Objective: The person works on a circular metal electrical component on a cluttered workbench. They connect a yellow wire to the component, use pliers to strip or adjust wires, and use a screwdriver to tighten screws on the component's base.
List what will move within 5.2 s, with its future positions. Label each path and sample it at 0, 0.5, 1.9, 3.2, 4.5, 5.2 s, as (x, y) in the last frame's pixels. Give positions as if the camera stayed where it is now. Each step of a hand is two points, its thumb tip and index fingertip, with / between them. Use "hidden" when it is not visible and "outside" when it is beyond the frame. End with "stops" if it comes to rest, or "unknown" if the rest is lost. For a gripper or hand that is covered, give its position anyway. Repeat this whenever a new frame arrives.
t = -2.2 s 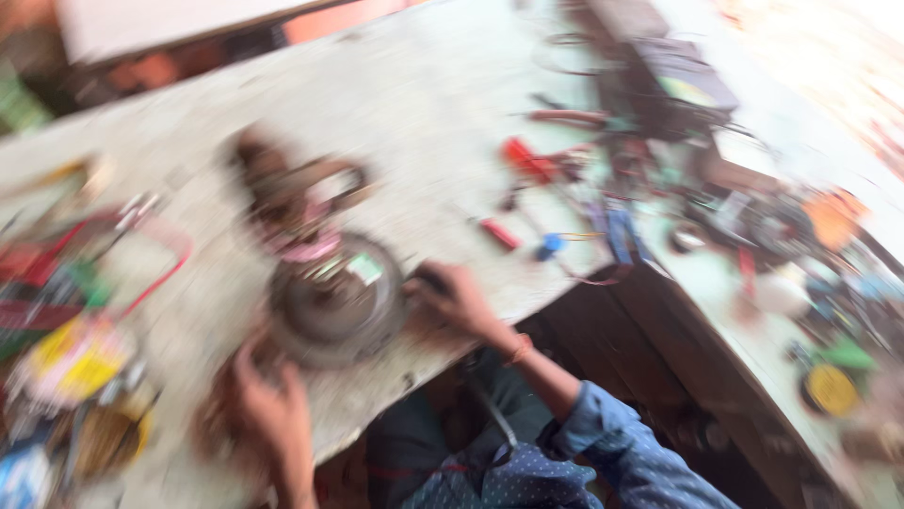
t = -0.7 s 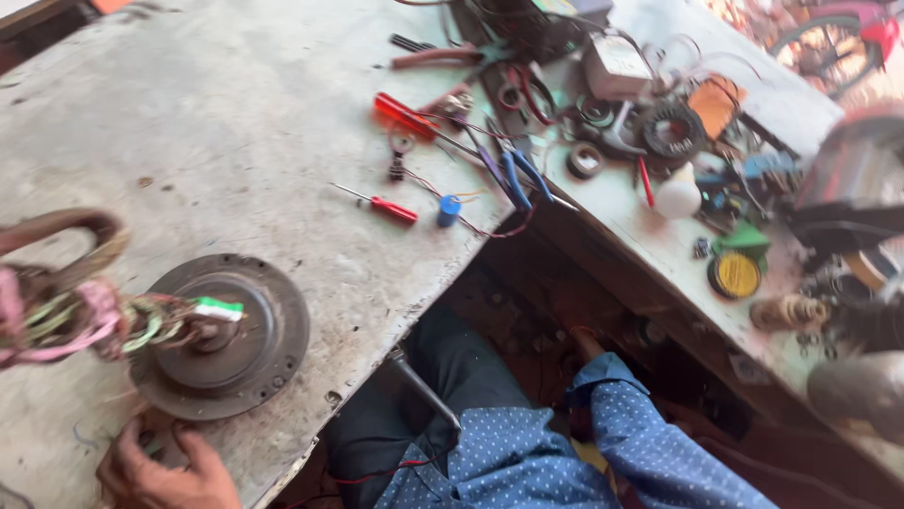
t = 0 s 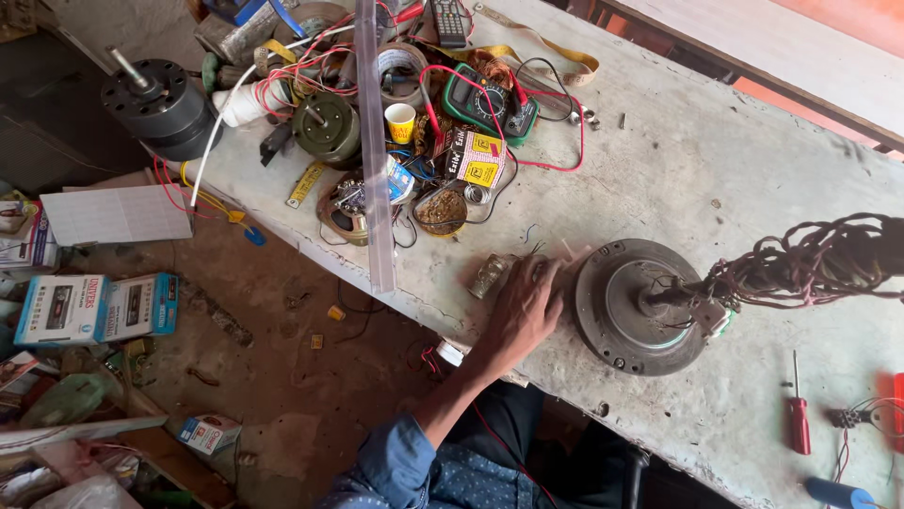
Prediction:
yellow wire with white plug: hidden hidden hidden outside outside (607, 477)
left hand: (561, 295)/(556, 257) (559, 301)/(557, 261) (497, 267)/(494, 245) outside (412, 375)/(418, 342) outside/(617, 500)

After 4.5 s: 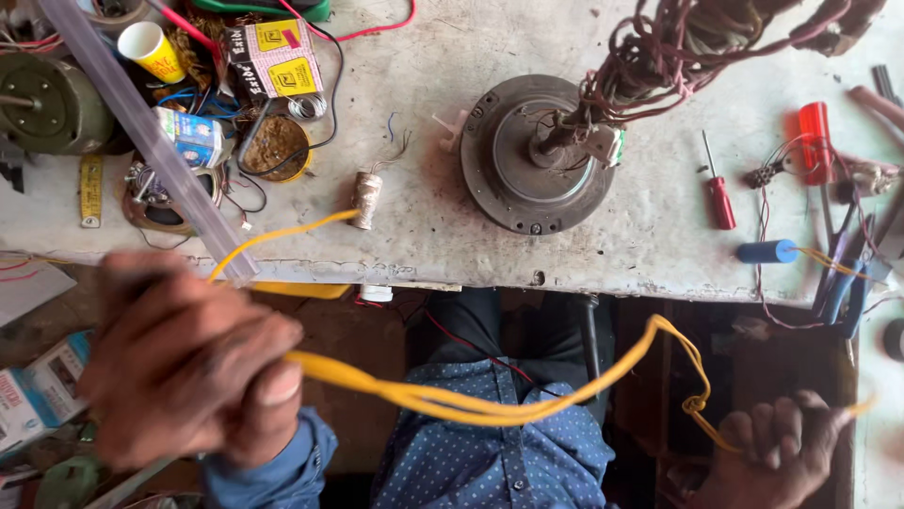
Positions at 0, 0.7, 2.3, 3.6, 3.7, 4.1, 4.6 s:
yellow wire with white plug: (501, 410) (564, 336) (306, 361) (371, 348) (368, 346) (420, 320) (534, 338)
left hand: (289, 376)/(288, 330) (570, 406)/(575, 358) (32, 466)/outside (347, 223)/(369, 161) (326, 219)/(353, 162) (427, 300)/(409, 214) (533, 358)/(525, 296)
right hand: (843, 422)/(798, 420) (514, 460)/(520, 449) (506, 399)/(505, 393) (448, 317)/(458, 311) (447, 313)/(458, 309) (448, 306)/(456, 298) (625, 303)/(587, 282)

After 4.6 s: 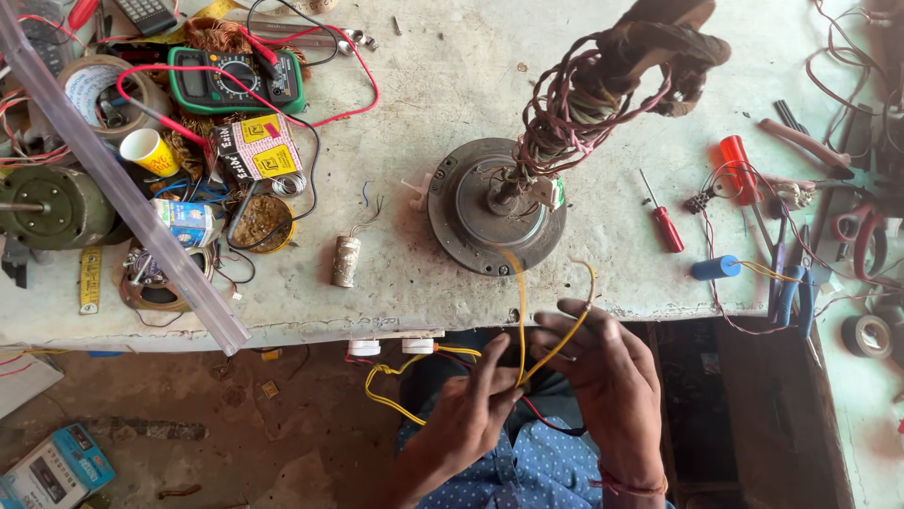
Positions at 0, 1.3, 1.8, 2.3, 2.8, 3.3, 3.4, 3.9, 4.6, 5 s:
round metal fan motor with wire-wrapped rod: (496, 206) (496, 206) (496, 206) (496, 206) (496, 212) (527, 180) stops
yellow wire with white plug: (520, 375) (488, 375) (491, 356) (494, 349) (521, 362) (523, 359) (513, 363) (489, 357) stops
left hand: (523, 395)/(507, 335) (465, 268)/(473, 264) (433, 238)/(446, 235) (433, 227)/(434, 217) (478, 291)/(475, 283) (510, 264)/(501, 251) (496, 255)/(492, 250) (488, 215)/(488, 213) stops
right hand: (599, 329)/(562, 314) (560, 276)/(552, 259) (591, 252)/(598, 245) (533, 218)/(594, 211) (560, 173)/(599, 157) (633, 192)/(619, 194) (618, 203)/(612, 201) (594, 211)/(598, 201) (580, 210)/(584, 197) (579, 207)/(581, 195)

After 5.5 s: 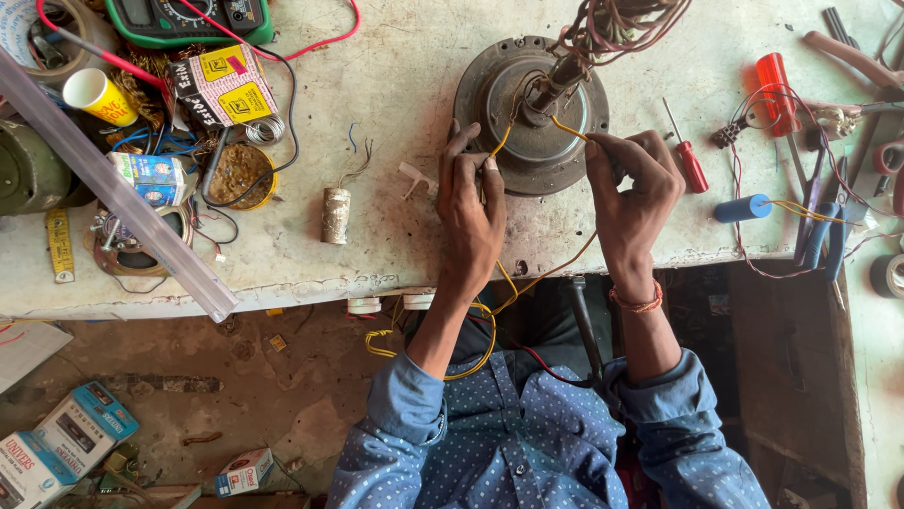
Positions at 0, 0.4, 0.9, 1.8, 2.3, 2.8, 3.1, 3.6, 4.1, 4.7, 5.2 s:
yellow wire with white plug: (496, 311) (495, 311) (493, 312) (493, 311) (507, 314) (504, 294) (464, 307) (441, 327) (434, 389) (510, 250) (465, 122)
left hand: (489, 162)/(489, 159) (488, 157)/(486, 155) (488, 156)/(486, 154) (489, 156)/(486, 154) (487, 215)/(499, 220) (479, 221)/(496, 215) (367, 238)/(396, 244) (382, 239)/(410, 262) (316, 298)/(339, 337) outside outside
right hand: (591, 145)/(594, 133) (591, 145)/(594, 132) (594, 145)/(598, 132) (593, 146)/(595, 134) (579, 206)/(589, 203) (510, 246)/(513, 220) (504, 291)/(496, 280) (447, 310)/(448, 304) (531, 346)/(534, 346) outside/(873, 500) (639, 448)/(613, 414)

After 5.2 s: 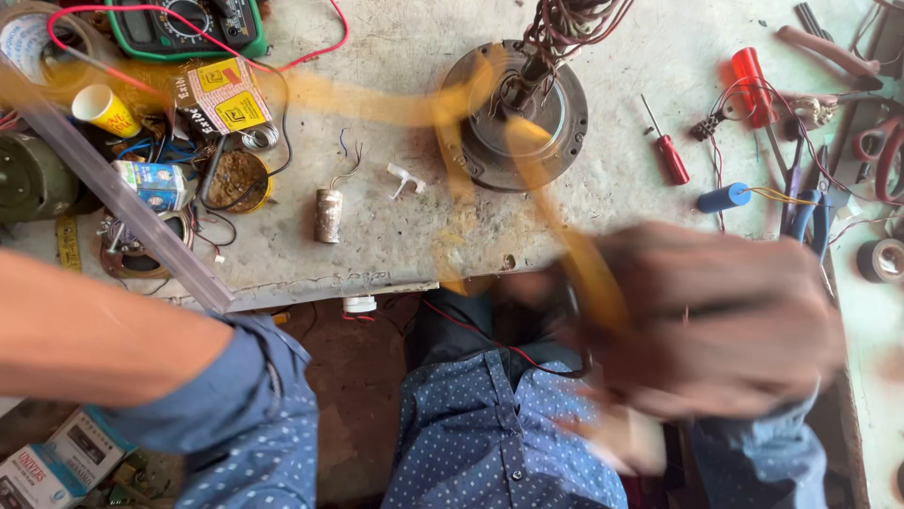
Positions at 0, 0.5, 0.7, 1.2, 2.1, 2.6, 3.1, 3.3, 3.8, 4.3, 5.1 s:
yellow wire with white plug: (445, 120) (369, 104) (330, 128) (339, 123) (341, 131) stops
small white plastic piece: (405, 178) (428, 196) (435, 201) (451, 213) (549, 175) (491, 162) (507, 123) (509, 124) (529, 126) (526, 130) (534, 159)
left hand: outside (366, 18)/(370, 28) (375, 60)/(371, 72) (410, 175)/(375, 145) (557, 61)/(537, 23) (525, 65)/(512, 33) (537, 72)/(524, 29) (541, 79)/(531, 19) (549, 79)/(532, 26) (551, 63)/(536, 20) (552, 67)/(533, 24)
right hand: (600, 408)/(577, 379) (386, 183)/(348, 146) (411, 218)/(373, 170) (469, 239)/(461, 220) (527, 206)/(546, 143) (478, 198)/(498, 135) (483, 141)/(527, 105) (482, 140)/(524, 113) (510, 143)/(550, 109) (509, 151)/(550, 109) (511, 176)/(547, 130)

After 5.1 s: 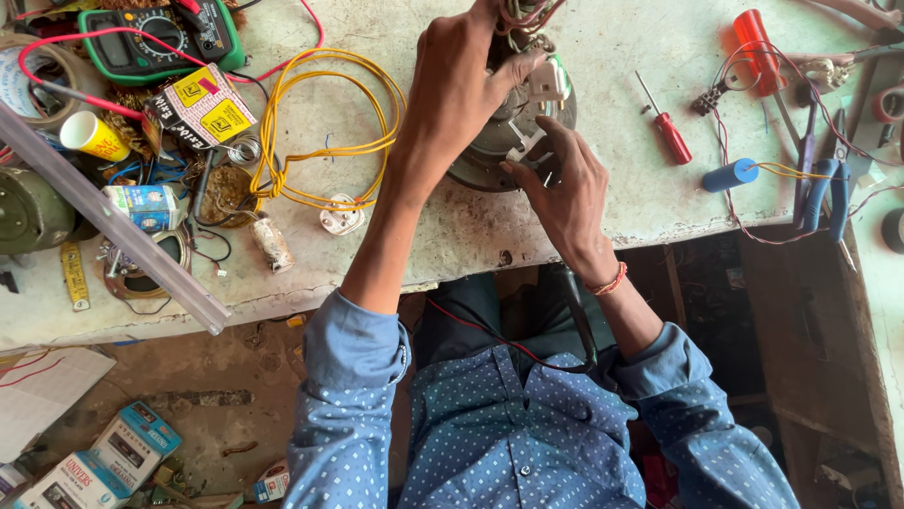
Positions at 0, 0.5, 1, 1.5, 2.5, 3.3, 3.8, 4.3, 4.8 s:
pink-handled pliers: (873, 20) (873, 20) (873, 20) (873, 20) (891, 12) hidden (615, 116) (559, 180) (551, 171)
small white plastic piece: (524, 150) (592, 117) (595, 97) stops
left hand: (539, 50)/(515, 7) (526, 48)/(491, 16) (526, 84)/(525, 33) (539, 66)/(525, 1) (545, 59)/outside (553, 50)/(522, 4) (553, 46)/outside (554, 46)/outside (569, 45)/outside
right hand: (507, 166)/(540, 116) (581, 112)/(610, 82) (647, 98)/(654, 78) outside outside (744, 89)/(733, 95) (672, 201)/(658, 159) (617, 253)/(553, 195) (620, 229)/(554, 180)

